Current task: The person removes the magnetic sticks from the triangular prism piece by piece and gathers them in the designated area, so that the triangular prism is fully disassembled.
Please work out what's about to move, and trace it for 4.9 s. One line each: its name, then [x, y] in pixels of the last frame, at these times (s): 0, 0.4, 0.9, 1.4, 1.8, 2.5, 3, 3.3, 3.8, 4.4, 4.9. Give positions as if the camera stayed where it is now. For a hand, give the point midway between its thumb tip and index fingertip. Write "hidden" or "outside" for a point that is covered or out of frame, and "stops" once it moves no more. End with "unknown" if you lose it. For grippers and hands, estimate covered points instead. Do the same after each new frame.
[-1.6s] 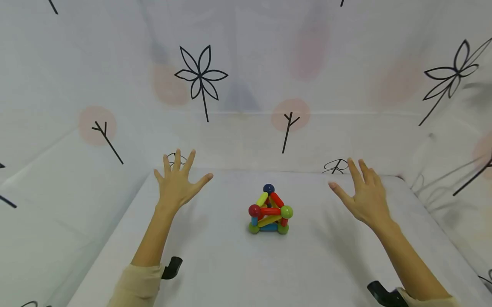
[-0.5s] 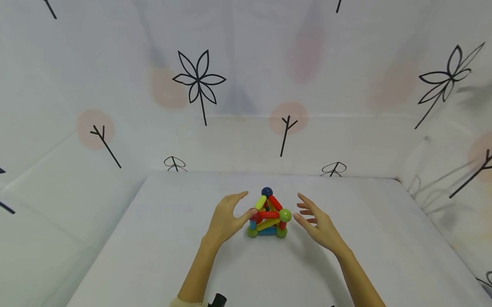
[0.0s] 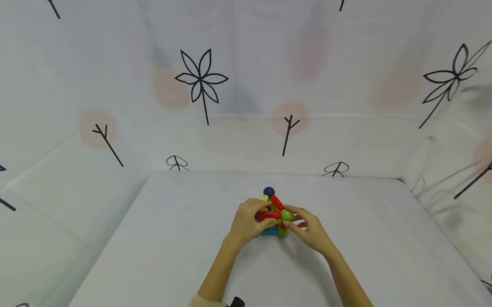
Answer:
left hand: [280, 213] [287, 216] [289, 213] [289, 214] stops

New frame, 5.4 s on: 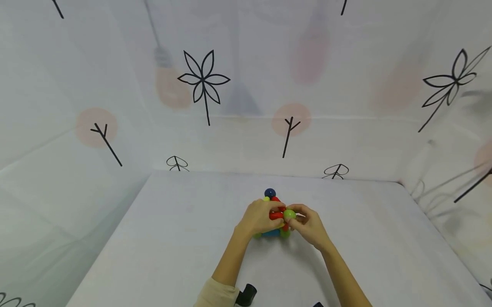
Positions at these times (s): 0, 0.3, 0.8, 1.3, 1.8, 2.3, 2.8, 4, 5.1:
green magnetic ball: [289, 215] [290, 215] [292, 217] [295, 213] [317, 207] [313, 205] [310, 201] [307, 193] [304, 190]
left hand: [291, 214] [292, 215] [293, 216] [292, 220] [292, 220] [288, 217] [277, 215] [270, 217] [270, 218]
right hand: [294, 216] [295, 216] [296, 217] [300, 212] [321, 205] [320, 204] [318, 201] [315, 192] [315, 195]

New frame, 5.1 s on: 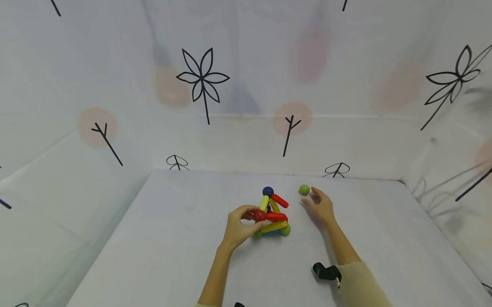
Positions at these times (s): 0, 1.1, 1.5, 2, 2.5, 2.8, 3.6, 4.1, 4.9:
short red magnetic stick: [276, 217] [276, 217] [276, 217] [276, 216] [276, 216] [276, 216] [284, 213] [314, 207] [344, 201]
right hand: [316, 194] [296, 210] [288, 214] [285, 216] [284, 217] [284, 218] [292, 216] [323, 210] [353, 201]

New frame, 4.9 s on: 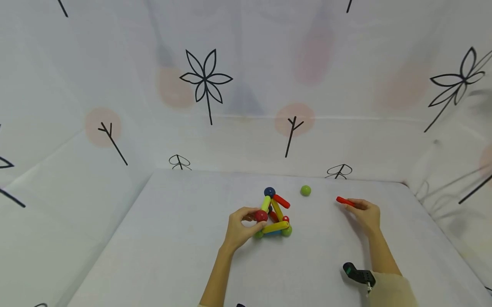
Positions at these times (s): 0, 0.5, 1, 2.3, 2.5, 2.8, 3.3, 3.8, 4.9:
short red magnetic stick: [281, 201] [281, 201] [281, 201] [281, 201] [282, 201] [282, 201] [282, 201] [283, 200] [299, 192]
left hand: [270, 217] [270, 217] [270, 217] [270, 217] [270, 217] [268, 213] [271, 191] [278, 191] [279, 192]
right hand: [355, 203] [353, 200] [356, 200] [295, 201] [291, 203] [290, 203] [291, 203] [290, 201] [308, 193]

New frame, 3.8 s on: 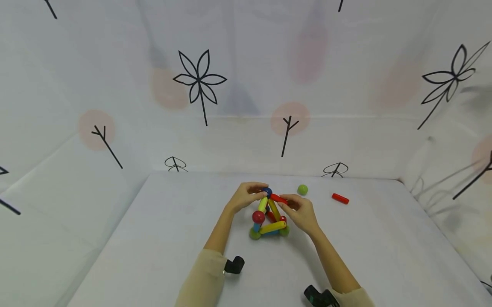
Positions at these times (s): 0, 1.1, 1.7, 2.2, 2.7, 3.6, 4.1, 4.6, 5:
short red magnetic stick: [279, 200] [295, 192] [339, 201] [342, 209] [341, 205] stops
left hand: [274, 191] [275, 192] [275, 192] [275, 192] [275, 192] [266, 192] [268, 213] [269, 218] [269, 218]
right hand: [286, 201] [305, 192] [350, 202] [355, 209] [356, 208] [350, 209] [314, 213] [292, 221] [289, 225]

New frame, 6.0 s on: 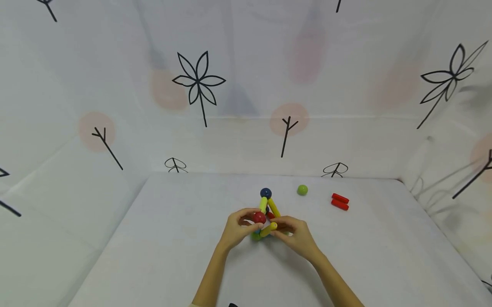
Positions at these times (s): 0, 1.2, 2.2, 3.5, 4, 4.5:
long yellow magnetic stick: [268, 230] [314, 221] [379, 215] [372, 209] stops
right hand: [278, 229] [330, 222] [394, 216] [398, 214] [328, 211] [288, 217]

